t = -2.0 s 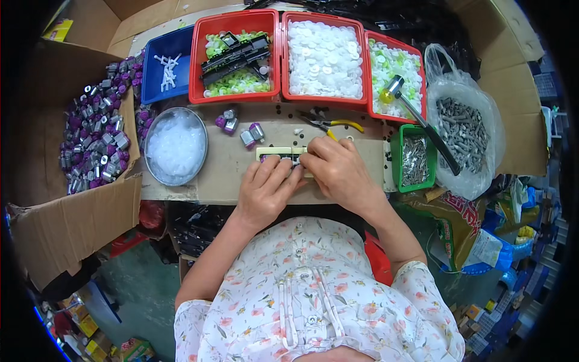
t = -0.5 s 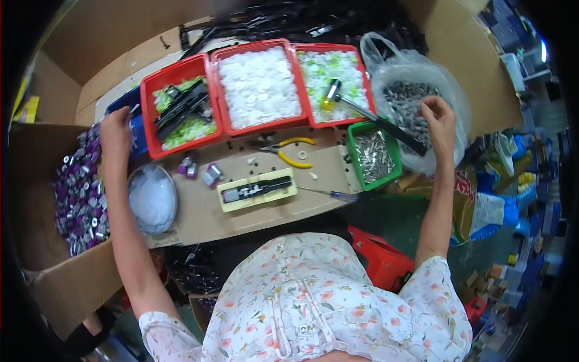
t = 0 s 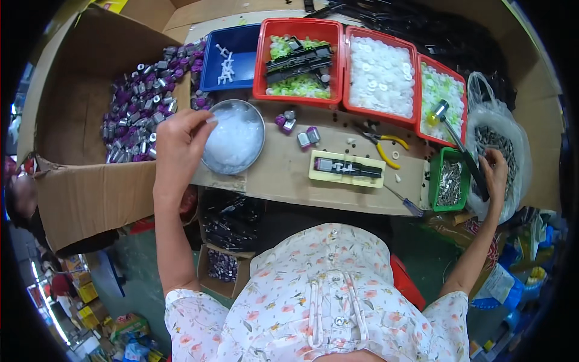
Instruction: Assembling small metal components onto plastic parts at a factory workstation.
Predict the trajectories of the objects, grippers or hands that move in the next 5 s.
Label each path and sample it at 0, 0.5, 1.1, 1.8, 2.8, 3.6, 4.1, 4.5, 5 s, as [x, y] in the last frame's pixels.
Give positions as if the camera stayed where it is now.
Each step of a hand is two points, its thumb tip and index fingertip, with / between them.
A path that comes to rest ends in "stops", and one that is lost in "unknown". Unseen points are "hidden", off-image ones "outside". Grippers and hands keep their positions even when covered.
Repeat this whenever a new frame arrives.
black plastic cover: hidden hidden hidden hidden hidden hidden hidden [361, 154] [344, 159]
small white plastic lever: [213, 118] [221, 132] [319, 161] [338, 164] [348, 168] [351, 168] [350, 168] [350, 168] hidden
small gray rod piece: hidden [504, 156] [356, 170] [369, 170] [367, 170] [375, 169] [375, 169] [375, 169] hidden
left hand: [210, 122]/[206, 114] [215, 137]/[218, 132] [312, 164]/[317, 155] [333, 168]/[337, 160] [339, 174]/[346, 161] [341, 173]/[348, 160] [329, 162]/[336, 148] [349, 147]/[348, 126] [305, 145]/[302, 128]
right hand: [484, 156]/[487, 155] [508, 154]/[507, 145] [352, 178]/[354, 165] [366, 183]/[369, 159] [372, 183]/[372, 167] [435, 69]/[429, 57] [455, 51]/[455, 39] [376, 165]/[372, 145] [358, 178]/[362, 157]

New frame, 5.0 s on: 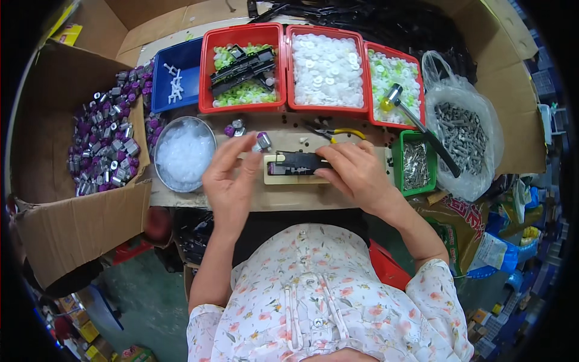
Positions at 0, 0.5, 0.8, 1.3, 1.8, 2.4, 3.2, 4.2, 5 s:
mallet with yellow tip and black handle: [423, 129] [423, 129] [423, 129] [423, 129] [423, 129] [427, 132] [375, 188] [369, 177] [387, 175]
left hand: [258, 152]/[253, 135] [258, 162]/[252, 149] [277, 170]/[274, 155] [244, 167]/[239, 155] [302, 182]/[304, 167] [296, 181]/[301, 165] [297, 179]/[304, 164] [305, 194]/[310, 178] [306, 188]/[312, 176]
right hand: [319, 177]/[319, 155] [309, 177]/[310, 159] [307, 178]/[308, 160] [309, 177]/[309, 161] [323, 171]/[322, 152] [425, 135]/[428, 127] [378, 190]/[365, 163] [365, 181]/[350, 151] [369, 179]/[362, 154]

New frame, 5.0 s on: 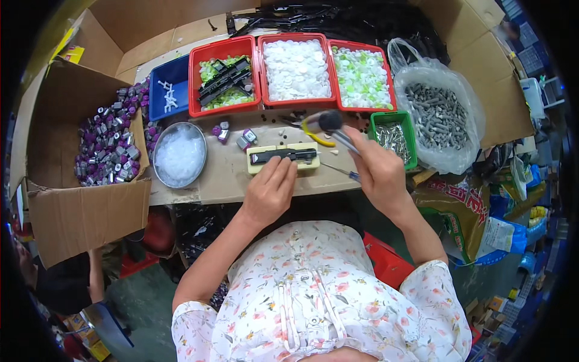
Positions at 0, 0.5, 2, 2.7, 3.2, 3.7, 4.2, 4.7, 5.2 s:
mallet with yellow tip and black handle: [360, 152] [376, 138] [397, 93] stops
yellow-handled pliers: [306, 128] [306, 128] [325, 137] [332, 169] [334, 150] [333, 144] [332, 137] [331, 130] [331, 130]
black plastic housing: [283, 157] [282, 156] [272, 143] [282, 188] [258, 198] hidden hidden hidden hidden
black plastic cover: [283, 154] [283, 154] [272, 140] [282, 186] [258, 197] hidden hidden hidden hidden
black plastic housing: hidden hidden hidden hidden [226, 83] [226, 83] [217, 85] [249, 126] [268, 142]
left hand: [290, 177]/[294, 164] [291, 171]/[293, 160] [280, 145]/[280, 128] [289, 174]/[303, 180] [268, 199]/[273, 202] [211, 241]/[211, 234] [218, 222]/[215, 214] [258, 183]/[248, 163] [241, 174]/[237, 159]
right hand: [346, 160]/[334, 136] [369, 141]/[367, 125] [343, 152]/[332, 142] [347, 176]/[345, 173] [343, 161]/[340, 152] [293, 117]/[290, 107] [243, 91]/[237, 88] [288, 146]/[270, 133] [292, 148]/[274, 133]

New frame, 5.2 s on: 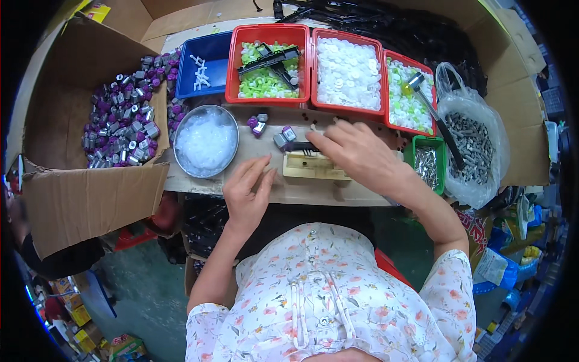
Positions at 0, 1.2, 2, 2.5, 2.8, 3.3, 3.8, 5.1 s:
black plastic housing: [309, 147] [338, 142] [315, 164] [308, 163] stops
silver motor with purple cap: [280, 141] hidden [277, 138] [283, 140] [275, 140] [285, 132] [296, 157] [293, 161]
left hand: [270, 173]/[269, 157] [298, 166]/[297, 161] [260, 151]/[275, 136] [278, 145]/[282, 135] [277, 146]/[275, 135] [283, 139]/[284, 127] [287, 148]/[292, 151] [292, 176]/[296, 162]
right hand: [331, 157]/[316, 138] [353, 145]/[351, 138] [333, 165]/[327, 158] [325, 170]/[324, 168] [319, 166]/[322, 162] [295, 150]/[299, 133] [303, 167]/[302, 148] [313, 174]/[310, 157]

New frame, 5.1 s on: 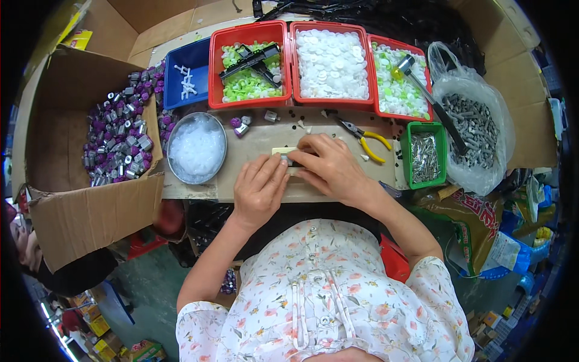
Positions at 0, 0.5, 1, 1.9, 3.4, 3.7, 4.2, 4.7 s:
black plastic housing: [297, 161] [311, 161] [311, 161] [311, 161] hidden [296, 162] stops
small white plastic gear: hidden hidden hidden [305, 131] [307, 162] [300, 162] [302, 162] [291, 162]
thin metal pin: hidden hidden hidden [309, 129] [308, 158] [301, 161] [302, 160] hidden
left hand: [284, 175]/[285, 162] [263, 93]/[262, 88] [265, 91]/[263, 85] [298, 126]/[303, 125] [306, 174]/[302, 152] [296, 177]/[291, 153] [298, 173]/[296, 156] [295, 174]/[295, 160]
right hand: [304, 172]/[299, 155] [422, 151]/[425, 147] [418, 144]/[421, 142] [320, 135]/[320, 128] [317, 161]/[318, 154] [309, 166]/[309, 158] stops

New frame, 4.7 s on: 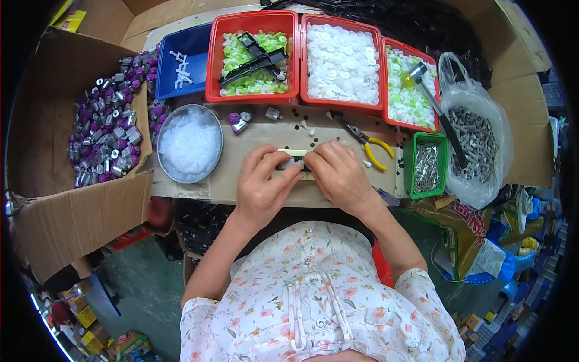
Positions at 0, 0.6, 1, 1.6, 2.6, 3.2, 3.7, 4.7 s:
black plastic housing: [299, 163] [315, 164] [315, 164] [315, 164] [315, 164] [311, 165] [304, 163] [302, 163]
small white plastic gear: hidden hidden hidden [352, 103] [349, 144] [322, 165] [302, 163] [298, 162]
thin metal pin: hidden hidden hidden [392, 138] [350, 143] [324, 163] [306, 163] hidden
left hand: [295, 176]/[297, 162] [296, 178]/[299, 167] [328, 102]/[330, 95] [346, 104]/[346, 97] [337, 154]/[348, 144] [321, 177]/[322, 154] [298, 182]/[300, 170] [292, 187]/[299, 169]
right hand: [313, 168]/[310, 159] [383, 152]/[383, 144] [423, 158]/[425, 155] [398, 142]/[399, 136] [350, 153]/[351, 138] [333, 172]/[333, 165] [319, 173]/[316, 166] [317, 179]/[308, 165]

